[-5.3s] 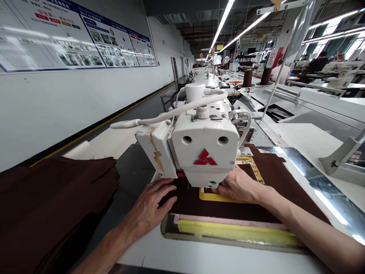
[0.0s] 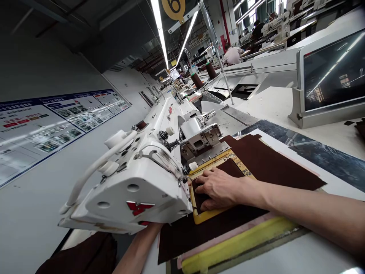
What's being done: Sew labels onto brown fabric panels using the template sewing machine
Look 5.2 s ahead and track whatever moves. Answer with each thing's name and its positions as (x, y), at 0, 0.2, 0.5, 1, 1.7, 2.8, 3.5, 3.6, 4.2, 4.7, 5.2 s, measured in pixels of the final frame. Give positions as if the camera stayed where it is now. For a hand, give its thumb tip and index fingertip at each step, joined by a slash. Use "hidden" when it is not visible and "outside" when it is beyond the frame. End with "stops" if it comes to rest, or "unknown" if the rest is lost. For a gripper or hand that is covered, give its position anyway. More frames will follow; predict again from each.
small brown fabric piece with white BIMBA Y LOLA label: (220, 185) (219, 186) (219, 186) (219, 185) (218, 187) (217, 187) (219, 191) (220, 194) (225, 209) (233, 222) (234, 227)
right hand: (203, 210)/(199, 196) (203, 210)/(196, 195) (203, 210)/(192, 197) (203, 210)/(199, 195) (203, 211)/(198, 196) (202, 208)/(197, 195) (203, 215)/(200, 200) (204, 218)/(200, 202) (208, 238)/(199, 215) (214, 258)/(206, 231) (216, 265)/(207, 237)

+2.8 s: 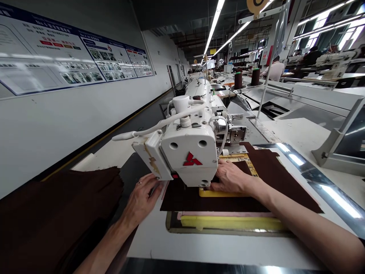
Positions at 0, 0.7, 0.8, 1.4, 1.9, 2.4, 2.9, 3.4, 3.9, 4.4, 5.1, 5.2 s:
small brown fabric piece with white BIMBA Y LOLA label: (228, 177) (229, 181) (229, 183) (231, 194) (236, 206) (236, 210) (235, 209) (233, 209) (233, 209) (232, 210) (236, 212) (233, 210)
left hand: (161, 186)/(162, 185) (161, 186)/(163, 183) (161, 186)/(163, 184) (160, 188)/(164, 181) (165, 192)/(170, 187) (194, 214)/(202, 209) (206, 205)/(209, 203) (210, 212)/(213, 198) (216, 215)/(214, 201) (222, 214)/(218, 199) (232, 222)/(222, 198) (227, 219)/(221, 197)
right hand: (209, 187)/(206, 176) (210, 192)/(208, 181) (210, 194)/(208, 182) (210, 209)/(206, 191) (212, 224)/(208, 204) (212, 228)/(209, 208) (213, 227)/(209, 208) (217, 220)/(211, 203) (220, 219)/(213, 198) (226, 218)/(221, 196) (242, 218)/(240, 194) (243, 215)/(242, 193)

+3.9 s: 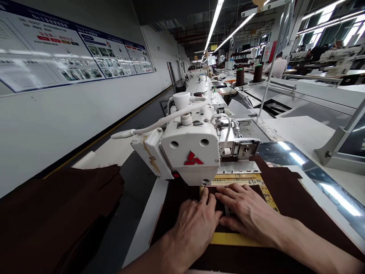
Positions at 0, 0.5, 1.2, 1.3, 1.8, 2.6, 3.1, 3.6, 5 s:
left hand: (217, 214)/(215, 200) (224, 213)/(220, 198) (233, 221)/(224, 197) (229, 218)/(222, 195) (227, 213)/(219, 193) (234, 224)/(233, 200) (238, 231)/(233, 201) (236, 229)/(233, 200) (238, 251)/(235, 201)
right hand: (221, 218)/(214, 197) (228, 217)/(222, 195) (243, 217)/(241, 193) (245, 214)/(243, 192) (242, 217)/(245, 192) (249, 179)/(254, 179) (240, 180)/(247, 178) (248, 207)/(248, 188) (248, 209)/(248, 190)

